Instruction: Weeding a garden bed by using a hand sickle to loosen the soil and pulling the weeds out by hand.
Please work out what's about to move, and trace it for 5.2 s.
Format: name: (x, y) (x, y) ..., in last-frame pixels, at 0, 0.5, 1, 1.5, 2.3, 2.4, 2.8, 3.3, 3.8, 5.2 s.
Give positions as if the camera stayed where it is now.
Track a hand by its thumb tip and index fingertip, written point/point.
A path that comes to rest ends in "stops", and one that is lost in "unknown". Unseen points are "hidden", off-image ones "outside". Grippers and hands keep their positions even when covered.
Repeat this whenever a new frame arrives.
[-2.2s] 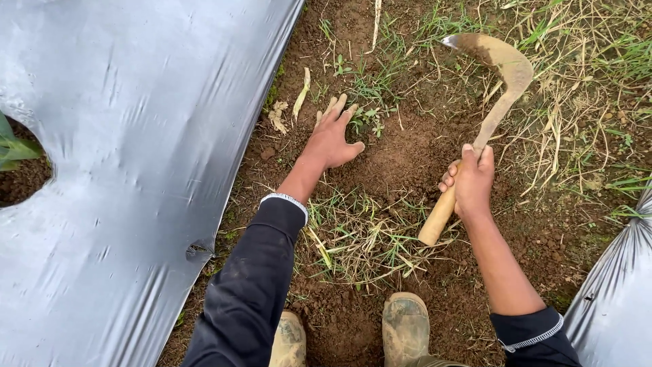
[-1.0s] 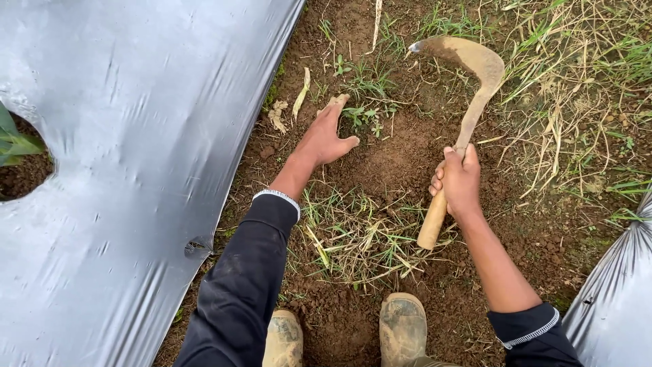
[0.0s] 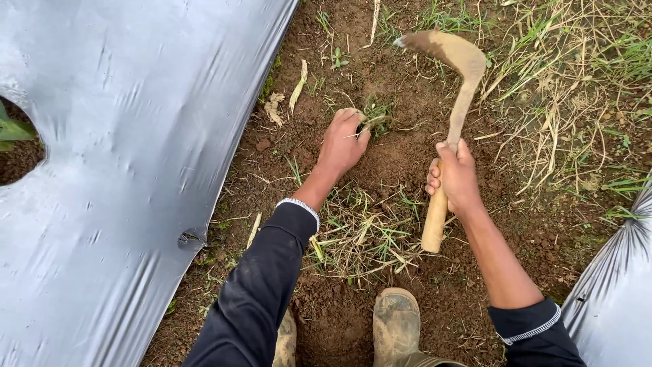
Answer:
hand sickle with wooden handle: (455, 126) (435, 160) (439, 159) (450, 151) (438, 159) (449, 146) (427, 194) (454, 140) (400, 118) (417, 110)
clump of green weeds: (374, 116) (363, 127) (362, 131) (369, 141) (367, 144) (366, 147) (367, 181) hidden hidden hidden
small broadleaf weed: (337, 59) (337, 59) (337, 59) (337, 59) (337, 59) (337, 59) (337, 59) (337, 59) (333, 72) (334, 134)
left hand: (365, 130)/(366, 122) (351, 139)/(347, 132) (350, 148)/(355, 123) (365, 159)/(364, 143) (346, 152)/(339, 139) (348, 153)/(340, 139) (364, 150)/(352, 123) (389, 189)/(392, 168) (349, 162)/(336, 133) (350, 175)/(337, 142)
right hand: (439, 146)/(436, 143) (430, 182)/(428, 178) (432, 180)/(432, 175) (437, 174)/(435, 170) (436, 184)/(439, 172) (440, 170)/(440, 161) (436, 222)/(436, 208) (445, 160)/(442, 159) (397, 137)/(395, 138) (410, 133)/(412, 124)

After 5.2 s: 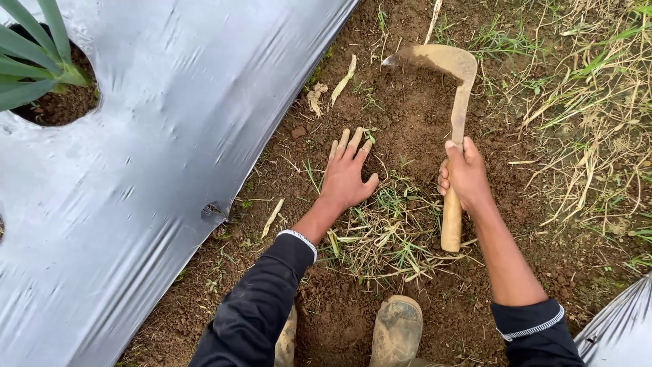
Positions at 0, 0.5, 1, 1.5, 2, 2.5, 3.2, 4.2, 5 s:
hand sickle with wooden handle: (458, 124) (439, 137) (449, 135) (434, 130) (439, 145) (450, 174) (435, 128) (439, 149) (468, 126)
left hand: (377, 177)/(370, 142) (376, 177)/(371, 143) (378, 178)/(372, 141) (379, 179)/(372, 141) (378, 180)/(373, 141) (379, 120)/(350, 84) (351, 110)/(348, 106) (361, 141)/(358, 141) (377, 158)/(378, 135)
right hand: (448, 146)/(449, 137) (436, 157)/(436, 153) (446, 155)/(446, 150) (431, 150)/(433, 143) (435, 166)/(436, 163) (449, 199)/(451, 189) (430, 150)/(427, 145) (439, 173)/(435, 165) (457, 145)/(454, 143)

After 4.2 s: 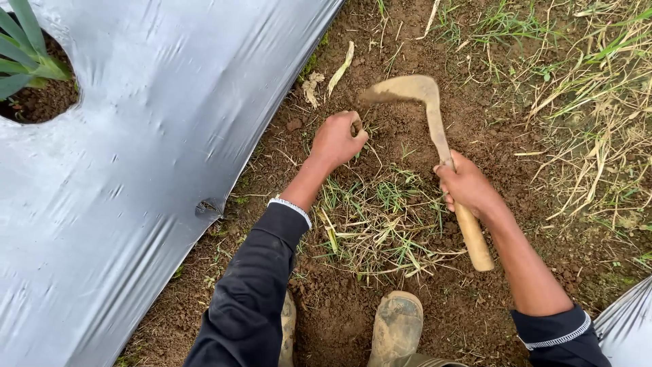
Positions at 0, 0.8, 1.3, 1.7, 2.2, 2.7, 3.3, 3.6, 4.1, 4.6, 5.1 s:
hand sickle with wooden handle: (441, 146) (472, 122) (448, 88) (447, 98) (458, 122) (443, 176) (454, 118) (435, 158) (471, 96) (452, 178) (467, 159)
left hand: (360, 138)/(358, 138) (377, 156)/(377, 132) (364, 157)/(365, 130) (364, 158)/(366, 129) (368, 158)/(365, 130) (393, 121)/(388, 101) (389, 165)/(385, 130) (379, 145)/(378, 124) (387, 149)/(380, 121) (379, 146)/(368, 113) (407, 186)/(407, 164)
right hand: (442, 171)/(437, 162) (461, 142)/(458, 140) (439, 105)/(442, 102) (439, 115)/(439, 115) (451, 142)/(449, 138) (449, 201)/(451, 186) (450, 138)/(453, 130) (438, 181)/(438, 171) (461, 118)/(464, 107) (463, 207)/(461, 197) (460, 179)/(458, 172)

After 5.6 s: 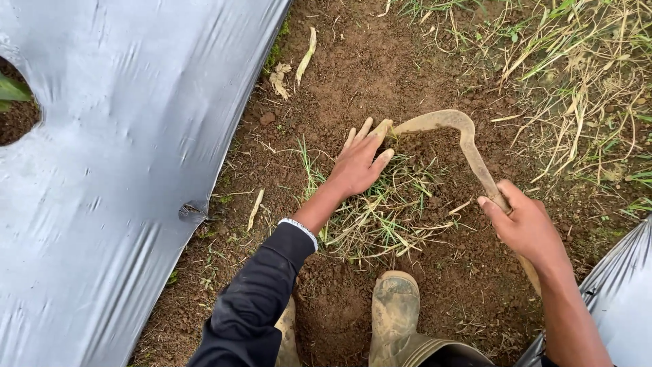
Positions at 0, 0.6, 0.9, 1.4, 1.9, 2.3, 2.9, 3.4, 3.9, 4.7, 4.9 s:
hand sickle with wooden handle: (483, 176) (569, 143) outside outside outside outside outside (651, 257) outside (625, 255) (584, 243)
tuft of long green grass: hidden hidden hidden hidden outside (651, 177) (651, 171) (631, 169) (622, 169) (579, 167) (579, 167)
left hand: (393, 151)/(390, 121) (433, 166)/(437, 140) (434, 212)/(432, 181) (532, 180)/(531, 156) (584, 255)/(625, 247) (597, 195)/(588, 194) (617, 188)/(625, 145) (596, 175)/(603, 170) (584, 179)/(591, 171) (549, 154)/(567, 144) (555, 156)/(574, 145)
right hand: (483, 205)/(491, 215) (544, 168)/(545, 167) (617, 160)/(626, 164) outside outside (638, 285)/(638, 286) (612, 261)/(610, 274) (613, 261)/(607, 272) (629, 248)/(625, 248) (582, 259)/(581, 259) (548, 244)/(550, 244)

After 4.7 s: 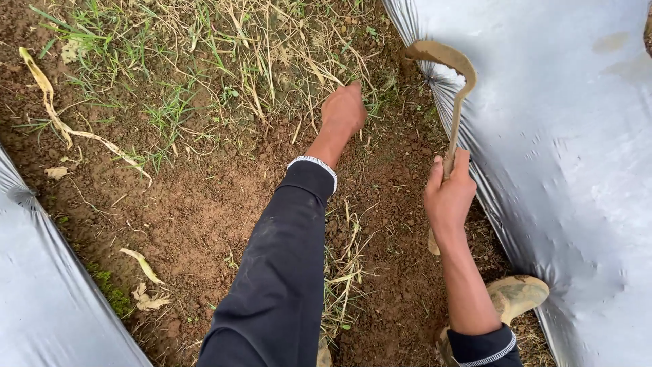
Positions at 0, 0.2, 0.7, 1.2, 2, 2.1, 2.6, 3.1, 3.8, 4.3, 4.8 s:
hand sickle with wooden handle: (454, 133) (432, 149) (422, 165) (437, 158) (420, 176) (428, 169) (411, 147) (400, 163) (398, 149) (408, 151) (388, 162)
left hand: (354, 113)/(355, 94) (359, 109)/(360, 89) (359, 111)/(358, 93) (355, 114)/(356, 102) (347, 117)/(348, 106) (346, 118)/(348, 109) (347, 122)/(348, 118) (336, 131)/(340, 114) (333, 134)/(333, 129) (335, 156)/(326, 150) (336, 123)/(328, 90)
right hand: (441, 162)/(441, 163) (419, 173)/(419, 172) (405, 187)/(406, 185) (418, 181)/(418, 180) (403, 199)/(401, 193) (404, 190)/(405, 182) (393, 166)/(392, 163) (383, 187)/(381, 179) (382, 171)/(380, 165) (392, 174)/(390, 166) (374, 187)/(369, 181)

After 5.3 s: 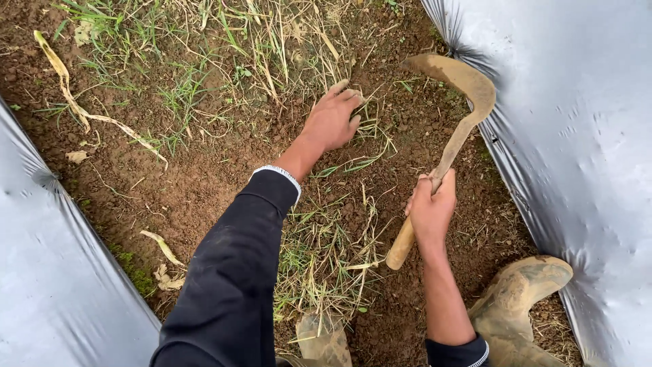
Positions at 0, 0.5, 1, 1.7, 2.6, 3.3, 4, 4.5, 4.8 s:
hand sickle with wooden handle: (450, 153) (447, 154) (449, 164) (407, 184) (453, 181) (437, 166) (438, 181) (435, 185) (441, 147)
left hand: (361, 119)/(363, 104) (405, 129)/(375, 100) (374, 114)/(356, 121) (345, 117)/(340, 88) (391, 133)/(380, 122) (348, 136)/(342, 101) (391, 139)/(370, 120) (346, 139)/(340, 137) (351, 133)/(346, 120)
right hand: (427, 181)/(425, 177) (426, 176)/(425, 177) (426, 189)/(424, 183) (388, 212)/(386, 200) (426, 202)/(426, 198) (420, 185)/(415, 184) (421, 201)/(412, 206) (419, 204)/(411, 205) (425, 163)/(419, 166)

